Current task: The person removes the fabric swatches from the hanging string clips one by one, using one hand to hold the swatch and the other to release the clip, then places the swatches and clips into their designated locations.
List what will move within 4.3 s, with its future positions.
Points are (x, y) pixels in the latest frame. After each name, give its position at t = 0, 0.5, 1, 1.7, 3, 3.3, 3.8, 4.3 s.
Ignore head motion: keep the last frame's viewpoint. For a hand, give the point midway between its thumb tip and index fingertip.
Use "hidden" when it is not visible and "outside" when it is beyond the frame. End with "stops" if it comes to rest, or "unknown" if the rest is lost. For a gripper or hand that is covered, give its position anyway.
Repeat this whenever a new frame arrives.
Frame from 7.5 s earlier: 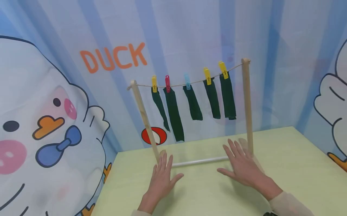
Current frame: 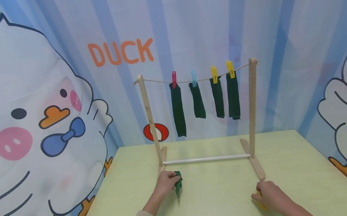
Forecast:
narrow tapered green fabric swatch: (178, 182) (177, 187) (176, 193) (174, 193) stops
left hand: (179, 172) (175, 179) (175, 183) (175, 174) (170, 161) (170, 151) (170, 135) (173, 122)
right hand: (247, 189) (250, 193) (251, 193) (250, 193) (240, 164) (226, 147) (214, 123) (197, 99)

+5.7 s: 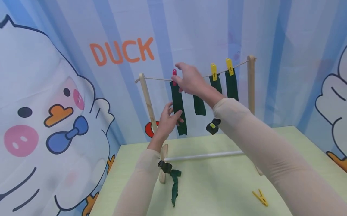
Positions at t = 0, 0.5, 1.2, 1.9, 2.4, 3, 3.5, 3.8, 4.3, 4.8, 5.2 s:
long green fabric swatch: (178, 107) (179, 107) (179, 107) (178, 106) (178, 107) (177, 122) (176, 124) (178, 129) (183, 139) (184, 151) (186, 164)
red clothespin: (175, 77) (175, 78) (175, 79) (175, 80) (173, 79) (173, 71) (182, 75) (199, 86) (225, 112) (247, 143) (262, 166)
left hand: (177, 105) (181, 107) (180, 111) (180, 111) (179, 113) (177, 115) (175, 117) (177, 122) (181, 129) (181, 140) (183, 149)
right hand: (173, 75) (172, 74) (172, 77) (173, 78) (172, 76) (173, 68) (180, 75) (196, 84) (219, 108) (237, 137) (250, 158)

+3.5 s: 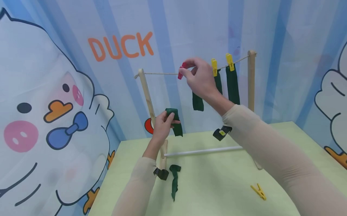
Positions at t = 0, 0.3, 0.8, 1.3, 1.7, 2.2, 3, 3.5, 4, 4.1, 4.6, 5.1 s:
long green fabric swatch: (176, 120) (177, 125) (183, 135) (184, 147) (186, 160) (187, 172) (186, 185) stops
red clothespin: (182, 71) (199, 82) (225, 108) (246, 139) (261, 162) (266, 176) (273, 183) (276, 188) (275, 190) (275, 190) (275, 190) (273, 188)
left hand: (175, 113) (176, 118) (180, 125) (181, 136) (183, 145) (183, 152) (183, 165) (181, 162) (180, 162) (180, 162) (180, 161) (179, 157)
right hand: (180, 71) (196, 80) (220, 104) (237, 133) (249, 154) (255, 167) (259, 172) (260, 175) (260, 176) (260, 176) (260, 176) (258, 162)

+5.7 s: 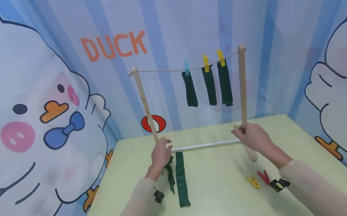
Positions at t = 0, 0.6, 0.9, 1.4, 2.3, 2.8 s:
left hand: (172, 140) (178, 128) (179, 123) (179, 113) (184, 99) (186, 94)
right hand: (230, 132) (220, 117) (214, 109) (206, 95) (192, 75) (185, 67)

